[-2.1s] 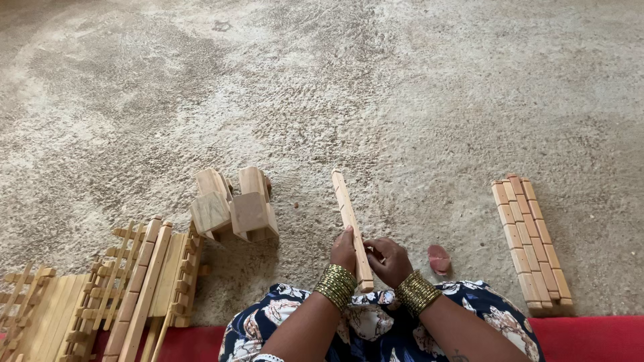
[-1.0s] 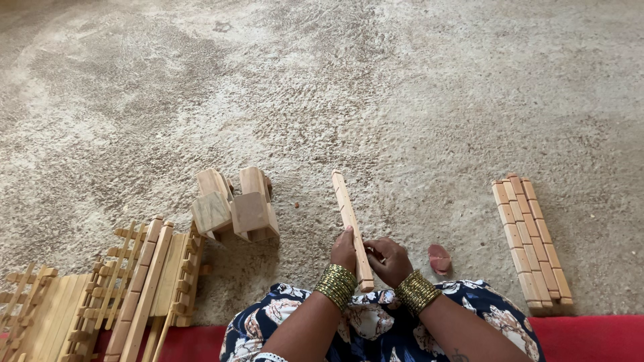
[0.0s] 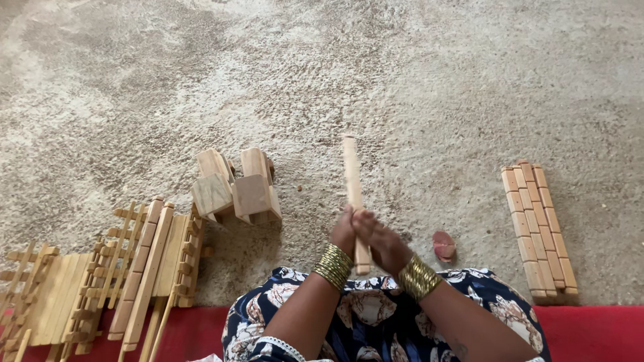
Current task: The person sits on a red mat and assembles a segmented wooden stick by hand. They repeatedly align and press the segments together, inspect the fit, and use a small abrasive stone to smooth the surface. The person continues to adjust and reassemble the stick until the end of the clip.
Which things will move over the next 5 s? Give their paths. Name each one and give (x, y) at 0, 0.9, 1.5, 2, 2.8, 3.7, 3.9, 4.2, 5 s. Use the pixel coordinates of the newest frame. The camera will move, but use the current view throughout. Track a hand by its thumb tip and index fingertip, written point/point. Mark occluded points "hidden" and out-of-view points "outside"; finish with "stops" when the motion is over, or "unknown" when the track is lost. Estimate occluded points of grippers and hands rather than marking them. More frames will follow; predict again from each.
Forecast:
grooved wooden stick: (355, 199) (385, 206) (382, 208) (344, 196) (356, 203) (373, 219) (332, 198) (381, 219) (384, 222)
left hand: (348, 205)/(370, 215) (376, 213)/(388, 229) (370, 214)/(382, 232) (328, 201)/(355, 217) (353, 205)/(366, 205) (366, 211)/(378, 218) (325, 200)/(341, 209) (365, 217)/(377, 223) (370, 221)/(383, 225)
right hand: (360, 236)/(354, 225) (385, 201)/(379, 192) (387, 201)/(384, 187) (353, 239)/(345, 232) (367, 218)/(357, 214) (368, 213)/(371, 204) (343, 257)/(339, 248) (387, 199)/(380, 191) (382, 204)/(375, 198)

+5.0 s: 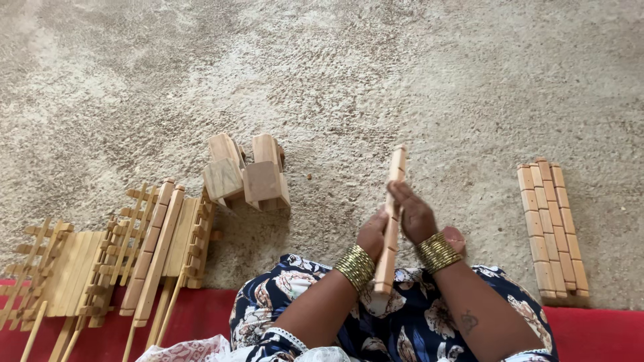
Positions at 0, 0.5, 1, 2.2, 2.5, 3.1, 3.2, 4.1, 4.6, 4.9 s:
grooved wooden stick: (392, 214) (375, 203) (328, 185) (374, 208) (348, 194) (368, 200) (390, 217) (382, 214) (348, 193) (390, 212)
small piece of sandpaper: hidden hidden hidden hidden (384, 231) (373, 222) (392, 204) (380, 197) hidden hidden
left hand: (379, 213)/(391, 217) (366, 205)/(377, 215) (322, 185)/(333, 185) (366, 206)/(378, 216) (341, 193)/(357, 196) (366, 204)/(376, 206) (385, 214)/(393, 222) (378, 214)/(385, 219) (340, 188)/(356, 197) (379, 209)/(390, 227)
right hand: (392, 197)/(384, 190) (388, 200)/(375, 199) (362, 237)/(348, 232) (384, 215)/(382, 196) (379, 216)/(371, 209) (370, 218)/(371, 207) (383, 205)/(388, 189) (377, 211)/(370, 197) (363, 241)/(349, 233) (390, 197)/(381, 187)

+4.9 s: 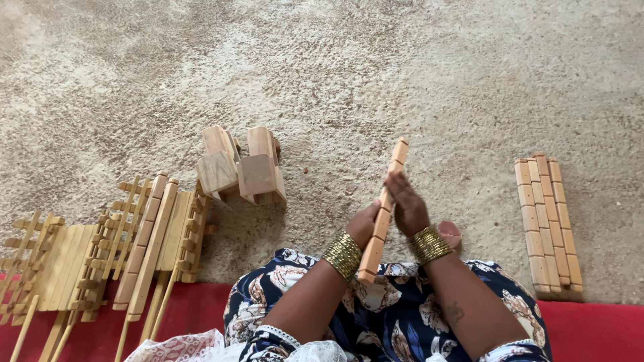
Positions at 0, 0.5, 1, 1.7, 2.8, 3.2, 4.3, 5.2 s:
grooved wooden stick: (386, 206) (357, 190) (354, 185) (344, 184) (387, 205) (342, 179) (375, 204) (339, 183)
left hand: (375, 203)/(386, 221) (349, 189)/(364, 198) (349, 180)/(365, 194) (336, 181)/(351, 187) (376, 196)/(385, 208) (335, 185)/(352, 191) (370, 204)/(379, 215) (331, 181)/(348, 187)
right hand: (386, 191)/(378, 181) (363, 226)/(353, 217) (362, 227)/(353, 216) (359, 234)/(349, 223) (383, 199)/(380, 186) (353, 234)/(345, 226) (373, 205)/(367, 197) (358, 235)/(346, 228)

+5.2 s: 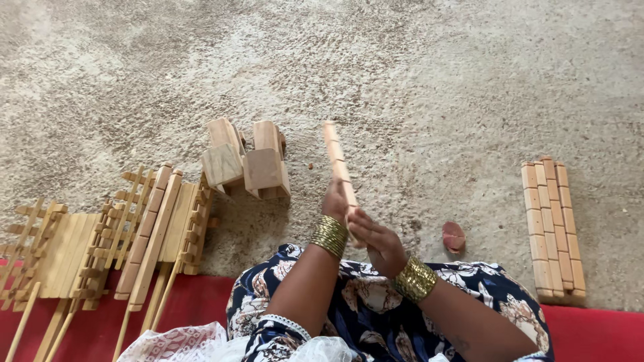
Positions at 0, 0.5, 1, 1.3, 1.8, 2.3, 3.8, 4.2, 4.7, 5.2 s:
grooved wooden stick: (343, 180) (383, 203) (386, 193) (375, 189) (386, 197) (345, 180) (366, 198) (369, 203) (362, 199) (359, 199)
left hand: (335, 178)/(351, 185) (373, 199)/(387, 210) (379, 196)/(386, 203) (366, 191)/(383, 193) (378, 199)/(388, 210) (339, 183)/(353, 188) (365, 198)/(360, 188) (362, 200)/(357, 192) (331, 184)/(335, 185) (337, 193)/(339, 184)
right hand: (360, 233)/(349, 225) (389, 195)/(381, 195) (385, 201)/(382, 191) (376, 208)/(371, 199) (383, 198)/(382, 180) (359, 232)/(347, 226) (393, 204)/(384, 181) (380, 210)/(370, 189) (379, 210)/(366, 192) (389, 209)/(374, 191)

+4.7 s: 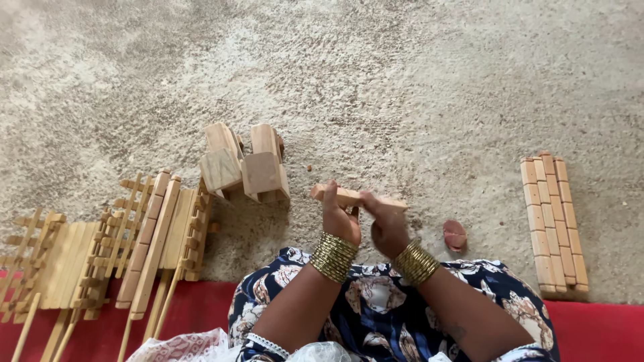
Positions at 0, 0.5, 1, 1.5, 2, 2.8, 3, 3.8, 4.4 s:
left hand: (330, 185)/(335, 186) (337, 195)/(338, 186) (352, 186)/(356, 186) (347, 189)/(355, 189) (345, 189)/(357, 187) (341, 187)/(348, 188) (345, 188)/(353, 187) (356, 191)/(359, 188) (338, 189)/(351, 189)
right hand: (379, 210)/(365, 192) (389, 209)/(374, 191) (395, 208)/(388, 189) (402, 199)/(391, 176) (381, 197)/(371, 187) (422, 191)/(413, 169) (388, 196)/(379, 180) (372, 201)/(368, 185) (363, 208)/(361, 196)

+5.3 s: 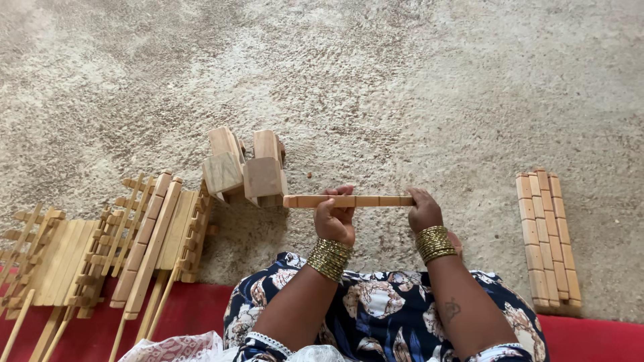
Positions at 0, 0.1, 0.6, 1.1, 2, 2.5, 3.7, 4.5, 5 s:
grooved wooden stick: (352, 201) (353, 202) (355, 201) (356, 203) (356, 200) (345, 197) (326, 203) (329, 207) (330, 207)
left hand: (333, 200)/(332, 193) (334, 202)/(332, 194) (328, 197)/(333, 194) (321, 191)/(325, 196) (329, 190)/(336, 191) (304, 188)/(314, 185) (349, 188)/(348, 191) (356, 193)/(354, 197) (361, 195)/(358, 198)
right hand: (415, 197)/(405, 186) (404, 197)/(396, 190) (414, 203)/(403, 187) (385, 203)/(382, 193) (390, 195)/(384, 189) (402, 199)/(402, 189) (388, 199)/(386, 197) (389, 205)/(386, 194) (387, 204)/(385, 196)

